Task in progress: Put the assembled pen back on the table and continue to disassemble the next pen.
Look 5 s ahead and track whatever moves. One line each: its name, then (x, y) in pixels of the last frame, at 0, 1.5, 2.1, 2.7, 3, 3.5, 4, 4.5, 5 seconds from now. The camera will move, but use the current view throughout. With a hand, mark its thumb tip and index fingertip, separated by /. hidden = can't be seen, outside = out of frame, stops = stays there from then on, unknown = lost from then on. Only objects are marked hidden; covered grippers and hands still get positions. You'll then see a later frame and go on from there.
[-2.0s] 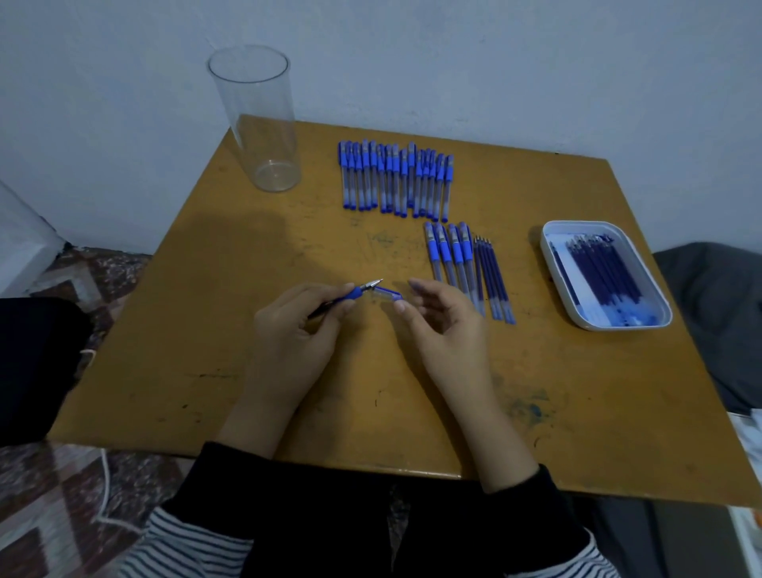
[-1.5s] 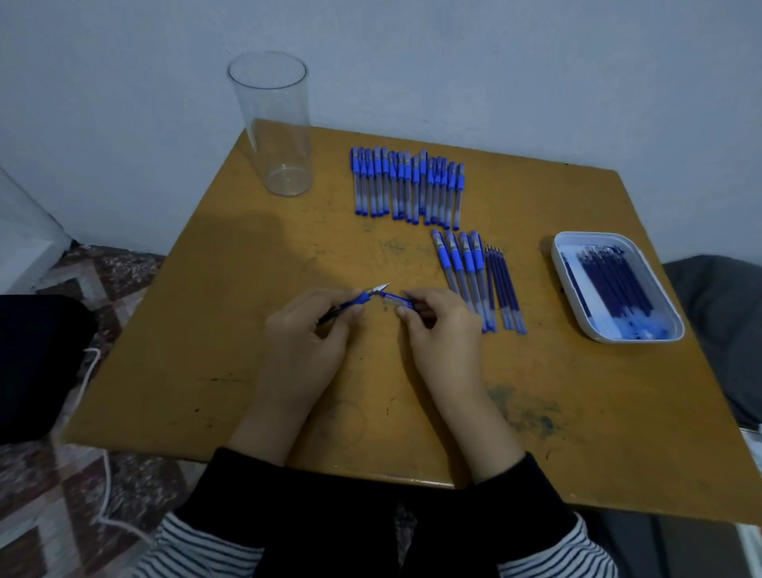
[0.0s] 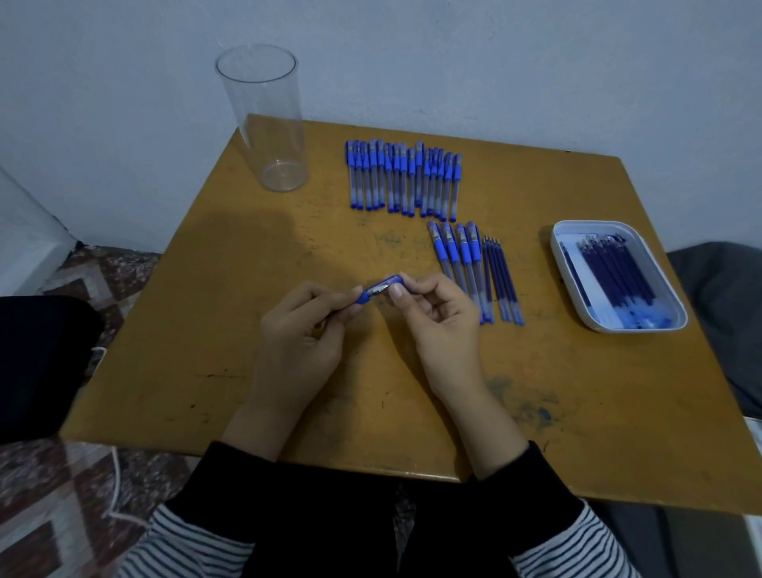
blue gel pen: (350, 304) (439, 253) (439, 256) (435, 246) stops
clear pen cap with blue clip: (386, 284) (431, 224) (426, 232) stops
blue gel pen: (455, 187) (455, 187) (455, 187) (455, 187) (457, 188) (459, 189) (464, 182) (409, 243) (384, 286)
clear pen cap with blue clip: (457, 164) (457, 164) (457, 164) (457, 164) (459, 160) (460, 161) (456, 146) (410, 184) (410, 261)
left hand: (348, 302)/(351, 291) (399, 250)/(387, 217) (400, 249)/(388, 213) (407, 196)/(398, 164) (408, 200)/(403, 169) (406, 201)/(402, 170) (408, 190)/(405, 162) (403, 214)/(401, 183) (388, 285)/(393, 261)
right hand: (395, 292)/(399, 286) (424, 208)/(424, 205) (418, 217)/(418, 213) (465, 175)/(464, 169) (456, 184)/(456, 171) (457, 187)/(458, 173) (469, 190)/(466, 176) (415, 264)/(418, 231) (422, 265)/(430, 235)

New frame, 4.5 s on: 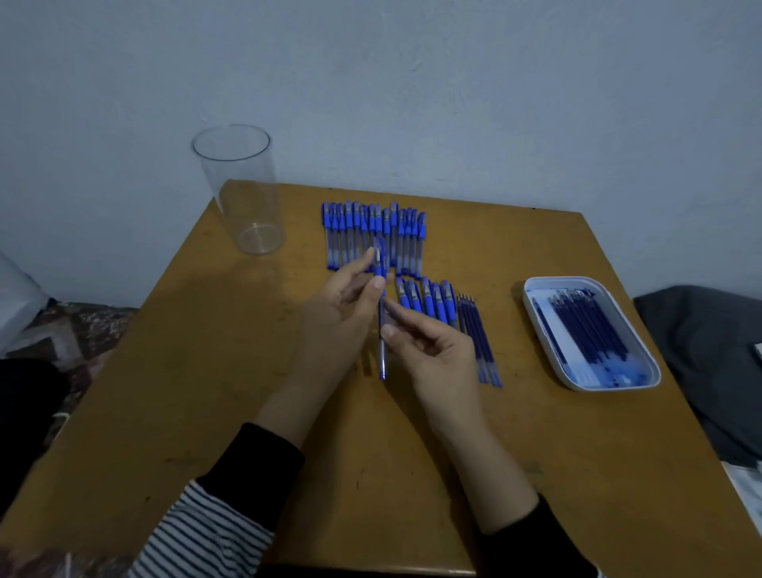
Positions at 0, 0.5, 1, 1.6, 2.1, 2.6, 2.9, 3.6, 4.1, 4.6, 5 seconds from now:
blue gel pen: (381, 310) (354, 364) (356, 379) (326, 355) (289, 341) (291, 345) (295, 346) (303, 361) stops
clear pen cap with blue clip: (380, 254) (380, 334) (384, 354) (385, 331) (345, 344) (342, 351) (341, 359) stops
small silver pen tip cone: hidden hidden hidden (355, 318) (329, 314) (332, 320) (336, 322) (347, 337) stops
left hand: (375, 281)/(372, 250) (361, 354)/(365, 328) (367, 367)/(377, 340) (337, 344)/(341, 310) (309, 334)/(308, 307) (310, 338)/(311, 316) (312, 340)/(313, 319) (324, 350)/(326, 331) (326, 352)/(326, 331) stops
right hand: (388, 331)/(390, 298) (394, 333)/(401, 302) (393, 340)/(396, 339) (395, 313)/(400, 303) (348, 339)/(344, 318) (347, 337)/(347, 316) (349, 332)/(352, 310) (347, 338)/(346, 333) (347, 343)/(341, 325) (350, 344)/(347, 336) (352, 347)/(350, 337)

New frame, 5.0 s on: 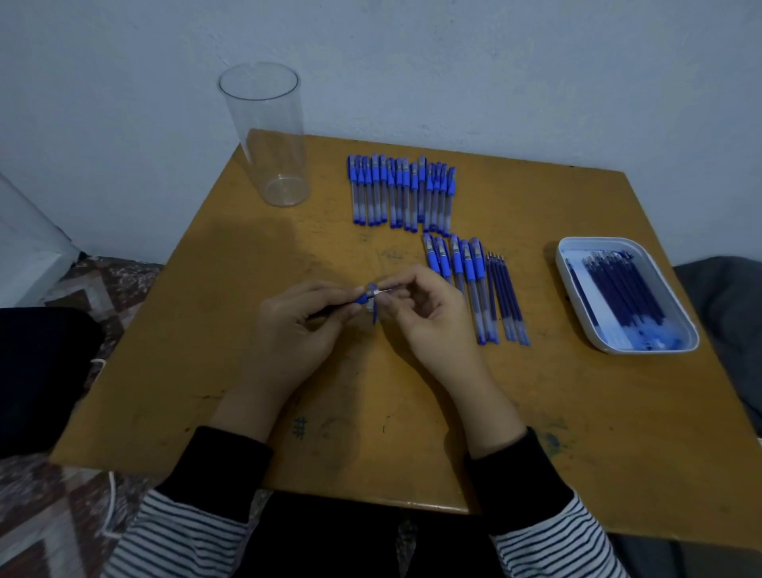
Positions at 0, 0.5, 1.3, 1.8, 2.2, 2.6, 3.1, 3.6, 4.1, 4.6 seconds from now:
blue gel pen: (338, 306) (337, 303) (328, 299) (330, 301) (332, 303) (338, 306) (339, 304) (369, 297) (445, 293) (456, 297)
small silver pen tip cone: (377, 291) (395, 280) (393, 302) (390, 306) stops
blue ink refill: hidden (375, 286) (363, 282) (366, 285) (369, 289) (381, 291) (399, 277) (469, 261) (551, 300) (528, 313)
left hand: (355, 306)/(355, 285) (349, 300)/(352, 283) (339, 295)/(343, 276) (343, 297)/(346, 278) (346, 300)/(350, 282) (350, 302)/(353, 285) (351, 298)/(356, 282) (380, 292)/(385, 278) (453, 293)/(455, 276) (464, 297)/(468, 281)
right hand: (380, 298)/(378, 288) (393, 286)/(389, 270) (393, 306)/(385, 295) (390, 311)/(382, 291) (391, 303)/(389, 285) (393, 294)/(387, 283) (428, 268)/(437, 256) (501, 249)/(504, 233) (546, 272)/(533, 250) (516, 277)/(512, 264)

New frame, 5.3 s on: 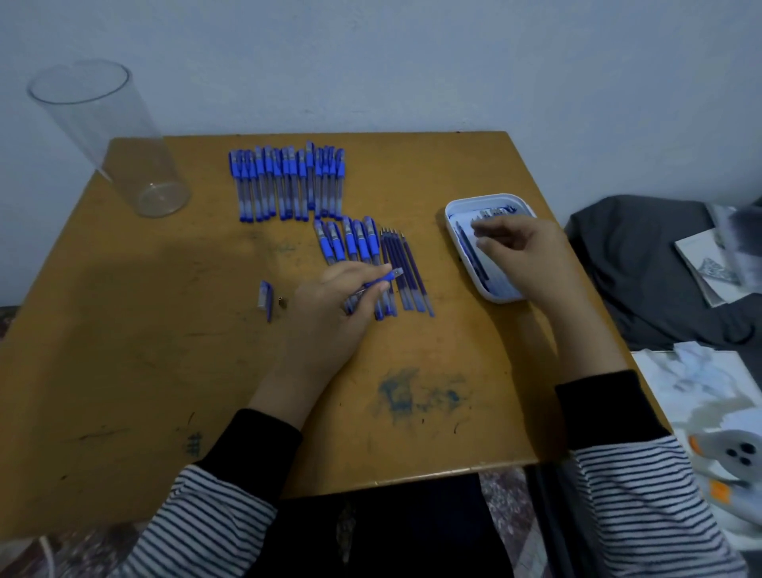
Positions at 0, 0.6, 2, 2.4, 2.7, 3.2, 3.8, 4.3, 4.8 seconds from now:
blue gel pen: (369, 287) (384, 299) (376, 293) (373, 292) (369, 286) (367, 288) (365, 288) (318, 295) (223, 317)
blue ink refill: (473, 255) (475, 253) (450, 242) (458, 237) (435, 240) (426, 248) (404, 264) (360, 271) (267, 288)
left hand: (379, 283)/(383, 265) (395, 296)/(398, 273) (391, 289)/(392, 267) (387, 288)/(387, 267) (380, 280)/(377, 258) (381, 281)/(378, 260) (380, 282)/(376, 259) (329, 290)/(327, 272) (239, 312)/(238, 293)
right hand: (481, 238)/(473, 225) (483, 261)/(477, 256) (452, 246)/(456, 231) (450, 246)/(456, 232) (429, 258)/(422, 247) (433, 259)/(428, 239) (420, 263)/(421, 245) (374, 279)/(365, 255) (289, 309)/(284, 291)

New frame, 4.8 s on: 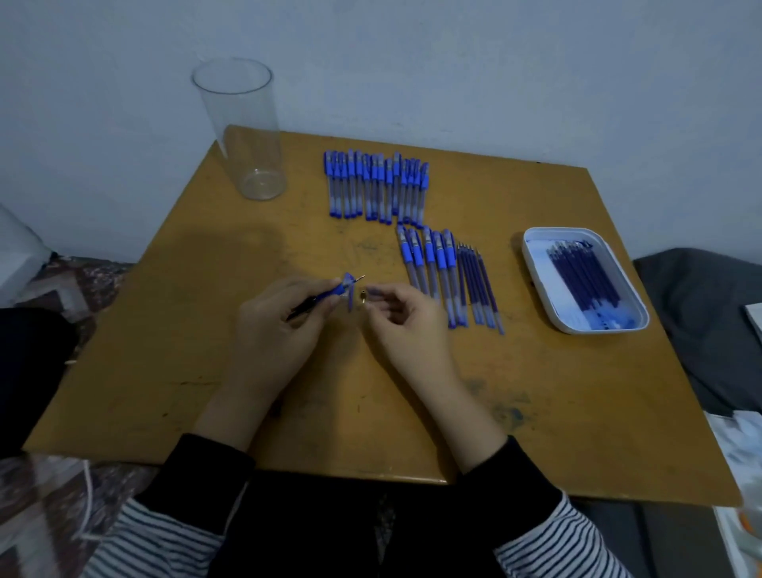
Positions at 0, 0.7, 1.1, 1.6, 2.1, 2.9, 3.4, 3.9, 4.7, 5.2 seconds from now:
blue gel pen: (317, 299) (307, 303) (307, 304) (315, 309) (315, 309) (317, 311) (295, 296) (292, 295) (299, 299) (303, 298)
clear pen cap with blue clip: (349, 290) (349, 290) (349, 290) (349, 290) (349, 290) (349, 290) (349, 290) (345, 283) (365, 264) (339, 279)
small silver pen tip cone: (363, 298) (365, 290) (362, 277) (349, 298) (351, 299) (351, 300) (330, 276) (325, 273) (334, 279) hidden
left hand: (331, 297)/(333, 280) (320, 299)/(324, 280) (321, 300)/(325, 283) (327, 308)/(332, 289) (327, 309)/(331, 292) (330, 311)/(332, 293) (306, 291)/(309, 279) (303, 291)/(304, 274) (310, 294)/(314, 277) (310, 296)/(314, 280)
right hand: (371, 303)/(369, 286) (364, 293)/(363, 285) (368, 282)/(364, 266) (351, 292)/(349, 291) (353, 297)/(347, 292) (351, 301)/(349, 292) (357, 289)/(365, 263) (333, 293)/(342, 261) (361, 267)/(381, 256) (337, 284)/(356, 278)

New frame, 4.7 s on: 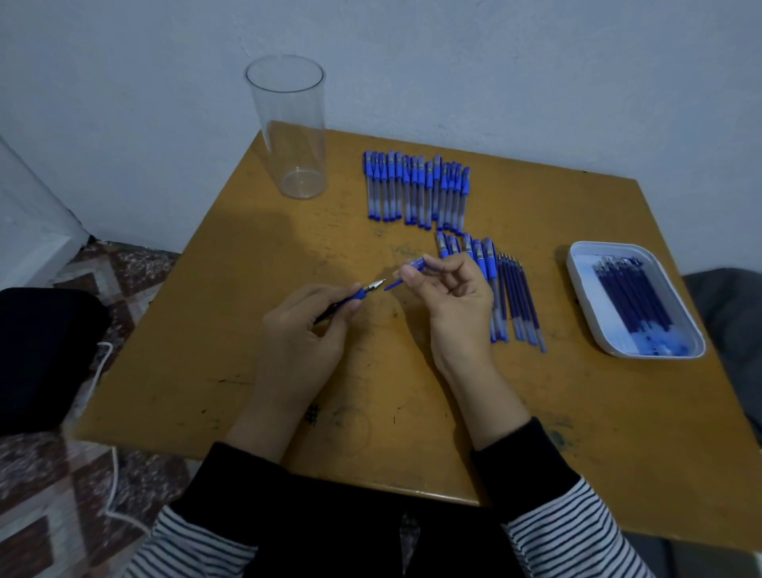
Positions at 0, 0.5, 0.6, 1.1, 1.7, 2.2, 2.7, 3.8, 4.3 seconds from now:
blue gel pen: (341, 305) (346, 305) (346, 305) (371, 291) (442, 278) stops
clear pen cap with blue clip: (407, 272) (381, 286) (382, 287) (403, 259) (438, 236) (433, 240) stops
blue gel pen: (463, 199) (463, 199) (463, 199) (463, 199) (463, 199) (463, 199) (463, 199) (465, 210) (481, 197)
left hand: (351, 300)/(355, 283) (350, 301)/(355, 285) (348, 300)/(353, 285) (361, 291)/(369, 271) (406, 263)/(399, 231) (407, 259)/(399, 225) (404, 229)/(402, 206) (424, 207)/(413, 187) (418, 197)/(418, 176)
right hand: (404, 275)/(425, 265) (378, 291)/(399, 287) (378, 292)/(397, 288) (401, 266)/(413, 253) (437, 233)/(436, 222) (428, 236)/(429, 224) (446, 206)/(443, 204) (462, 203)/(465, 195) (484, 196)/(486, 186)

